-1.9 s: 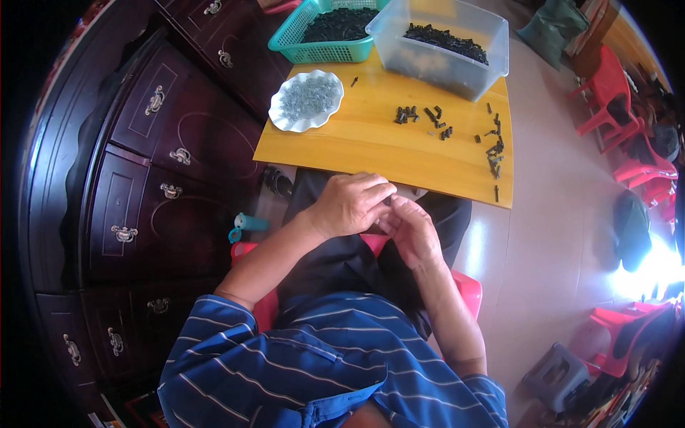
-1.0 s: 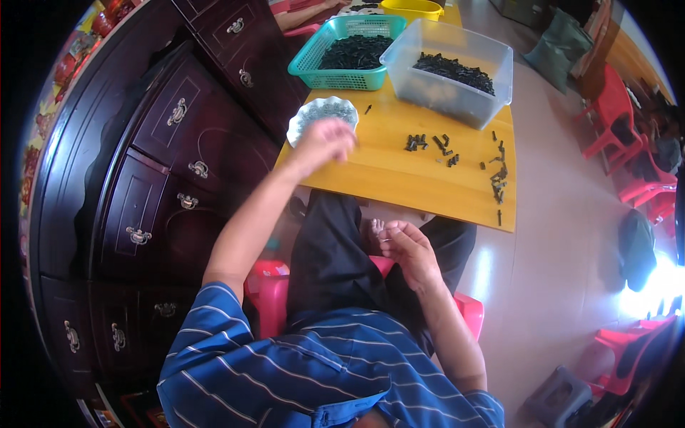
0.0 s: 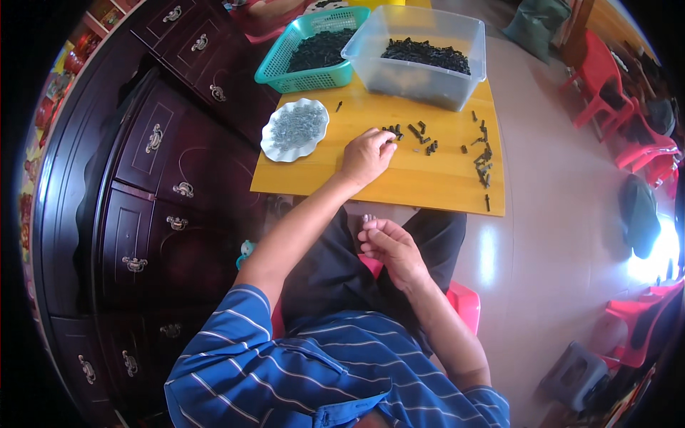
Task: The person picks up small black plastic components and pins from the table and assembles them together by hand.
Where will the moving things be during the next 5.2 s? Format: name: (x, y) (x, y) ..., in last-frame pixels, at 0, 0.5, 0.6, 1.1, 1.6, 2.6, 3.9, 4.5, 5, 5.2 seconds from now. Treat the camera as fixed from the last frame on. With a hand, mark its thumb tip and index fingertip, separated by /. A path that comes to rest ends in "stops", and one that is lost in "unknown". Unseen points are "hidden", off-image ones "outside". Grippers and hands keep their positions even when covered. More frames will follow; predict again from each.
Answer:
small black plastic component: hidden hidden hidden hidden hidden (389, 218) (388, 231) (391, 232) (389, 224) hidden
left hand: (392, 142)/(391, 135) (400, 134)/(397, 136) (402, 136)/(400, 136) (408, 130)/(413, 126) (405, 144)/(401, 143) (410, 153)/(410, 145) (380, 228)/(376, 225) (384, 229)/(382, 224) (380, 223)/(375, 224) (380, 222)/(376, 222)

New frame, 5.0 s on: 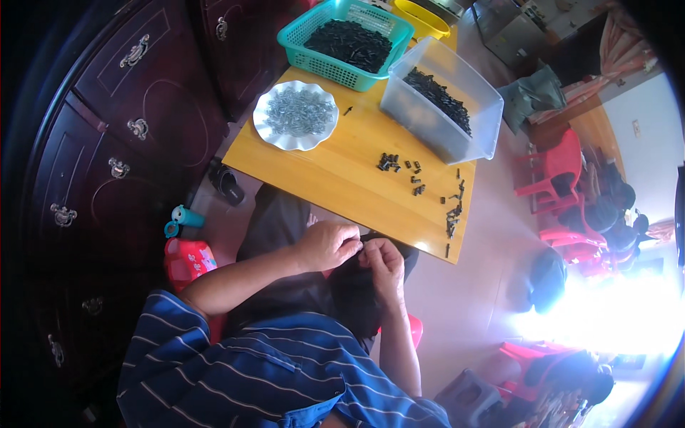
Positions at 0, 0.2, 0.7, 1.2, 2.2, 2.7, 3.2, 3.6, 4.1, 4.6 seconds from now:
small black plastic component: hidden hidden (417, 191) (409, 224) (382, 237) (393, 238) (390, 237) stops
left hand: (356, 242)/(350, 241) (357, 241)/(351, 240) (355, 240)/(351, 239) (354, 238)/(350, 236) (378, 232)/(378, 230) (390, 235)/(396, 230) (408, 176)/(409, 168) (405, 177)/(405, 170) (391, 218)/(393, 214) (382, 230)/(386, 229)
right hand: (371, 240)/(365, 245) (406, 217)/(400, 223) (425, 182)/(426, 189) (415, 211)/(407, 216) (388, 239)/(384, 232) (395, 239)/(390, 233) (397, 237)/(392, 233) (395, 237)/(390, 232) (395, 236)/(392, 230) (388, 236)/(385, 230)

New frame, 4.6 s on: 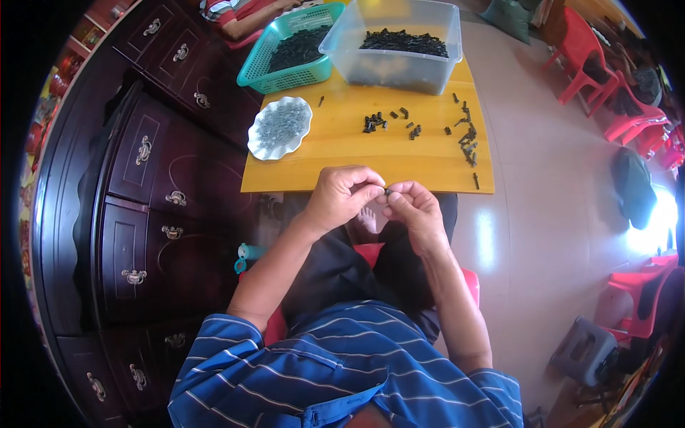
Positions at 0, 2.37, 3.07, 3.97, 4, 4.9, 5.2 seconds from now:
left hand: (378, 186)/(380, 184) (385, 202)/(391, 182) (385, 200)/(389, 187) (374, 212)/(381, 197) (371, 209)/(377, 197) (385, 157)/(387, 148) (409, 145)/(409, 134)
right hand: (393, 191)/(390, 186) (394, 191)/(381, 191) (396, 192)/(384, 192) (387, 197)/(375, 202) (384, 199)/(373, 205) (369, 225)/(373, 222) (369, 224)/(373, 222)

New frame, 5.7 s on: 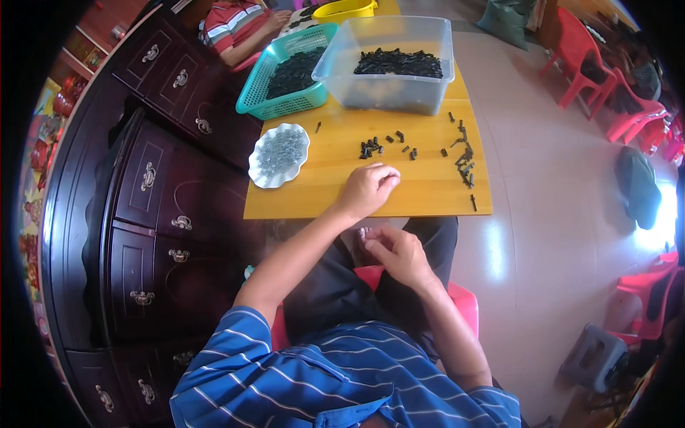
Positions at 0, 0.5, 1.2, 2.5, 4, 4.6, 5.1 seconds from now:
small black plastic component: (403, 185) (397, 214) (394, 214) (385, 218) (385, 217) (385, 217) (380, 222)
small black plastic component: hidden hidden hidden hidden hidden (364, 176) (375, 218)
left hand: (396, 176)/(398, 172) (393, 205)/(397, 198) (383, 161)/(382, 150) (367, 202)/(372, 198) (365, 167)/(364, 153) (358, 175)/(357, 172) (365, 219)/(366, 215)
right hand: (370, 240)/(372, 238) (405, 208)/(396, 210) (400, 211)/(395, 205) (395, 214)/(389, 209) (394, 215)/(390, 210) (394, 215)/(390, 212) (391, 218)/(387, 214)

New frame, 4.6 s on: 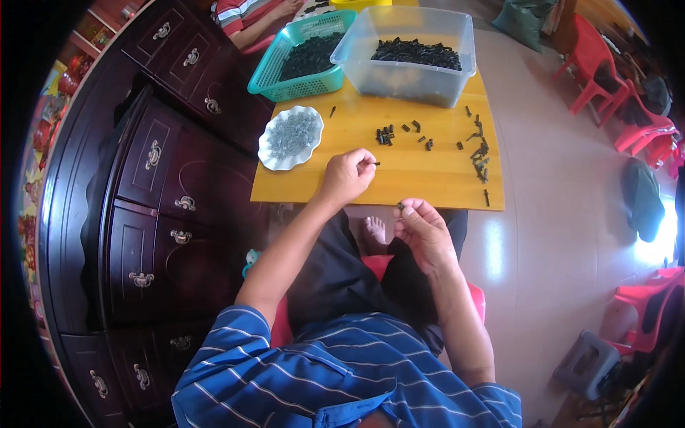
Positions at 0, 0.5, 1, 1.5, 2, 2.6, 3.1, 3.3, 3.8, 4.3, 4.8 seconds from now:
small black plastic component: (400, 205) (397, 209) (393, 213) (390, 216) (392, 211) (392, 213) (388, 215) (388, 216) (402, 213) hidden hidden
small black plastic component: (377, 164) (388, 206) (391, 211) hidden hidden hidden hidden hidden hidden hidden hidden
left hand: (371, 162)/(370, 159) (378, 206)/(379, 202) (378, 209)/(381, 208) (380, 213)/(388, 208) (390, 221)/(395, 192) (393, 218)/(392, 200) (392, 219)/(391, 201) (392, 219)/(392, 201) (399, 229)/(399, 194) (401, 288)/(401, 285) (417, 294)/(415, 292)
right hand: (408, 205)/(404, 201) (404, 207)/(400, 203) (399, 210)/(396, 209) (398, 213)/(392, 213) (398, 210)/(391, 210) (405, 206)/(392, 207) (405, 210)/(391, 211) (405, 213)/(391, 213) (409, 211)/(402, 215) (356, 163)/(359, 161) (308, 119)/(306, 110)

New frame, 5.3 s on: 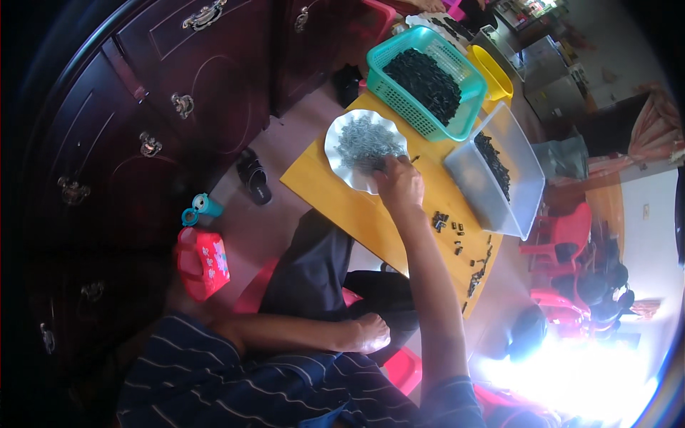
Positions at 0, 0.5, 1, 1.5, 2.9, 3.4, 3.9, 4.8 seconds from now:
left hand: (371, 339)/(368, 336) (372, 335)/(368, 333) (371, 333)/(367, 331) (369, 333)/(366, 331) (368, 304)/(367, 300) (402, 284)/(401, 278) (414, 282)/(416, 279) (407, 273)/(406, 273)
right hand: (379, 171)/(386, 162) (379, 160)/(379, 157) (414, 171)/(417, 166) (451, 231)/(454, 227) (447, 228)/(451, 227) (431, 255)/(430, 252) (417, 277)/(419, 264) (454, 250)/(458, 248)

